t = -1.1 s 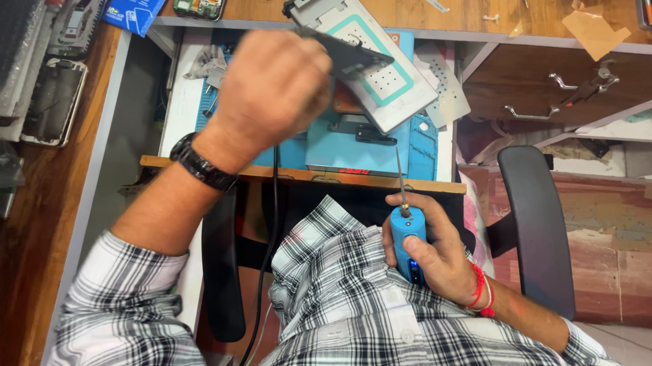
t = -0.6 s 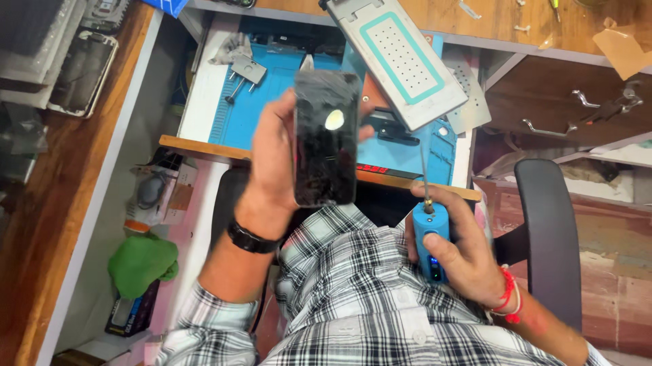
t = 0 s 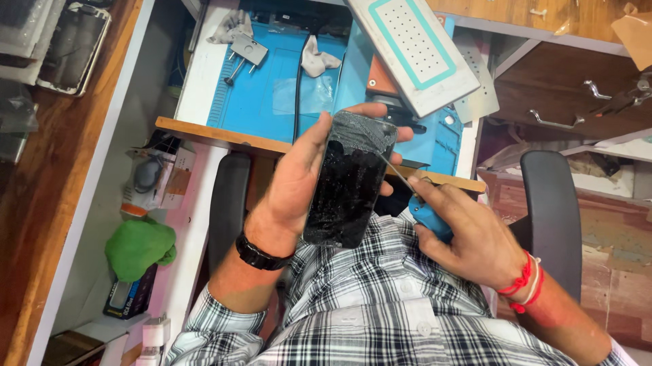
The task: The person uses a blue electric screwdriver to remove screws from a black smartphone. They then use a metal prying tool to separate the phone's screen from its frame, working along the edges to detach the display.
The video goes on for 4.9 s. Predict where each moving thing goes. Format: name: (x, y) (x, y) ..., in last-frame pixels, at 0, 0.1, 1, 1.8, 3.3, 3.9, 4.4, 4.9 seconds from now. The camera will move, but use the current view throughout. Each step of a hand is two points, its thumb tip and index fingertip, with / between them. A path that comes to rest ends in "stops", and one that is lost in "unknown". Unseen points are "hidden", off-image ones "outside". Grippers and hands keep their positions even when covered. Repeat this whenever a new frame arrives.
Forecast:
black smartphone screen panel: (349, 181) (351, 181) (340, 200) (345, 206) (351, 206) (354, 205) stops
blue electric screwdriver with metal rod: (428, 215) (426, 216) (429, 222) (418, 224) (418, 225) (421, 223) (423, 223) (426, 222)
left hand: (322, 107)/(383, 106) (326, 110)/(385, 112) (308, 113)/(369, 135) (330, 129)/(385, 149) (348, 131)/(403, 163) (340, 128)/(400, 153) stops
right hand: (419, 232)/(414, 176) (419, 233)/(412, 179) (419, 238)/(414, 185) (413, 241)/(401, 191) (413, 242)/(409, 199) (415, 238)/(412, 193) (417, 236)/(417, 192) (417, 233)/(417, 190)

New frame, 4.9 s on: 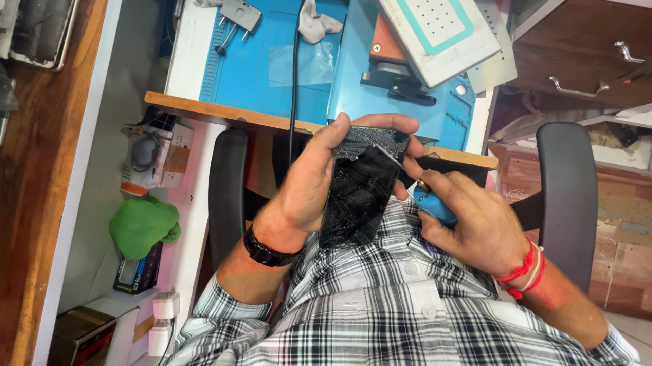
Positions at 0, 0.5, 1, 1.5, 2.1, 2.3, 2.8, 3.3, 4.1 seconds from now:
left hand: (339, 108)/(409, 129) (334, 106)/(405, 128) (332, 109)/(403, 129) (329, 107)/(402, 132) (338, 107)/(414, 122) (356, 113)/(420, 145) (364, 116)/(417, 156) (364, 116)/(414, 159) (360, 116)/(417, 154)
right hand: (423, 216)/(424, 171) (425, 217)/(426, 171) (425, 216)/(429, 170) (430, 215)/(432, 167) (428, 224)/(424, 178) (422, 228)/(413, 187) (420, 228)/(416, 183) (423, 225)/(421, 181) (426, 223)/(423, 180)

